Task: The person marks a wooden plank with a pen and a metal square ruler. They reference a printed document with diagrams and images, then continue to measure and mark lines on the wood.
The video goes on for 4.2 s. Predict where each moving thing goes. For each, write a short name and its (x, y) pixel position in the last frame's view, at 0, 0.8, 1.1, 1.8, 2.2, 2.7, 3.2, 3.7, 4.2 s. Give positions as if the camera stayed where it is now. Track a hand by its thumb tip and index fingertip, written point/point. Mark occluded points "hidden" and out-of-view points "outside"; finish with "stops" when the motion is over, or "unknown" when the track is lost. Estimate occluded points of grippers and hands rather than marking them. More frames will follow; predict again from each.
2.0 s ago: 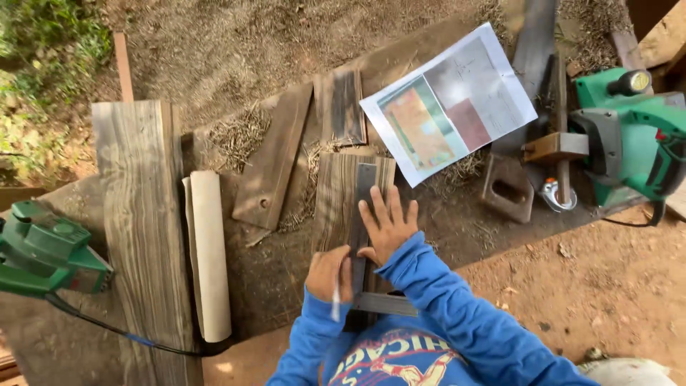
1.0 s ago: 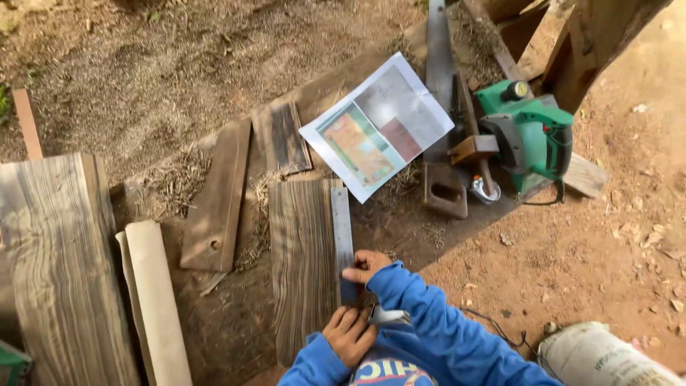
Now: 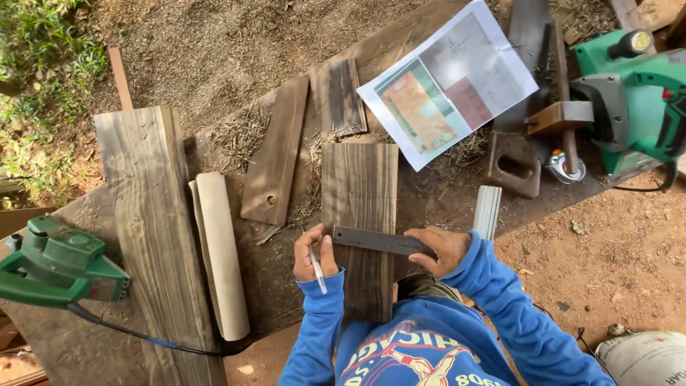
metal try square ruler: (405, 246) (390, 235) (389, 235) (392, 239) (387, 235) stops
white pen: (317, 270) (317, 274) (317, 275) (296, 262) (309, 272) (319, 269) (322, 274) (305, 256) (314, 236)
left hand: (327, 238)/(319, 231) (322, 243)/(318, 236) (321, 243)/(318, 237) (299, 228)/(305, 218) (320, 237)/(315, 232) (321, 236)/(317, 231) (322, 239)/(318, 235) (321, 229)/(321, 222) (339, 227)/(334, 227)
right hand: (412, 259)/(408, 233) (402, 245)/(401, 224) (401, 246)/(400, 225) (407, 253)/(405, 228) (408, 238)/(415, 240) (403, 235)/(403, 239) stops

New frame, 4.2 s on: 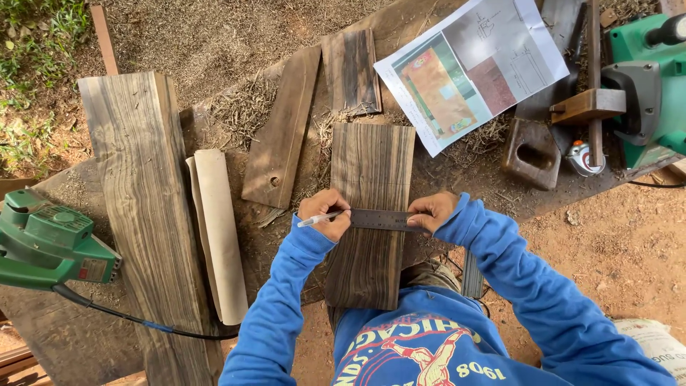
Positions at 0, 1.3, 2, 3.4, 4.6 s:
metal try square ruler: (397, 221) (396, 199) (396, 196) (397, 197) (401, 283)
white pen: (322, 218) (302, 219) (304, 217) (326, 187) (326, 328)
left hand: (347, 211)/(343, 210) (321, 188)/(316, 182) (322, 187)/(318, 182) (351, 182)/(347, 183) (334, 286)/(332, 276)
right hand: (409, 223)/(409, 223) (413, 199)/(412, 202) (412, 196)/(413, 200) (411, 197)/(412, 200) (420, 275)/(420, 275)

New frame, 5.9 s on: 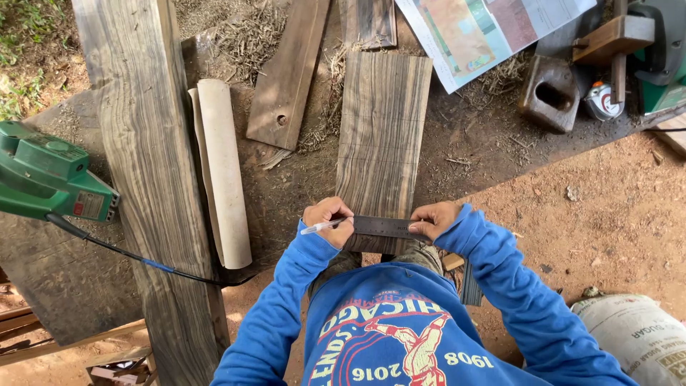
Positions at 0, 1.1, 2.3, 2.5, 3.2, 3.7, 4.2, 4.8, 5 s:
metal try square ruler: (397, 228) (441, 171) (375, 161) (359, 162) (362, 167) (364, 167) stops
white pen: (325, 225) (322, 259) hidden hidden hidden hidden hidden hidden hidden
left hand: (350, 218)/(347, 217) (331, 224)/(332, 212) (373, 249)/(374, 236) (372, 246)/(372, 236) (378, 251)/(378, 242) (373, 256)/(375, 245) (379, 257)/(375, 251) stops
right hand: (410, 228)/(412, 230) (452, 177)/(422, 183) (376, 173)/(395, 179) (361, 171)/(378, 120) (366, 188)/(372, 113) (366, 190)/(380, 109) (369, 195)/(383, 114) stops

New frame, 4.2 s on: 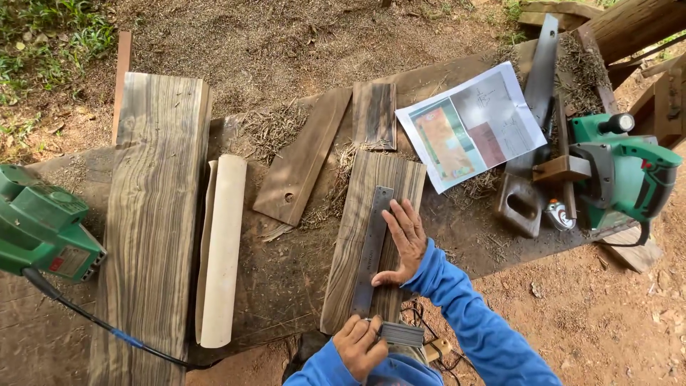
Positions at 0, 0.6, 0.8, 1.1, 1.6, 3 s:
left hand: (382, 348)/(379, 342) (381, 348)/(380, 341) (382, 346)/(381, 341) (381, 351)/(380, 343) (380, 359)/(380, 348) (390, 338)/(380, 316)

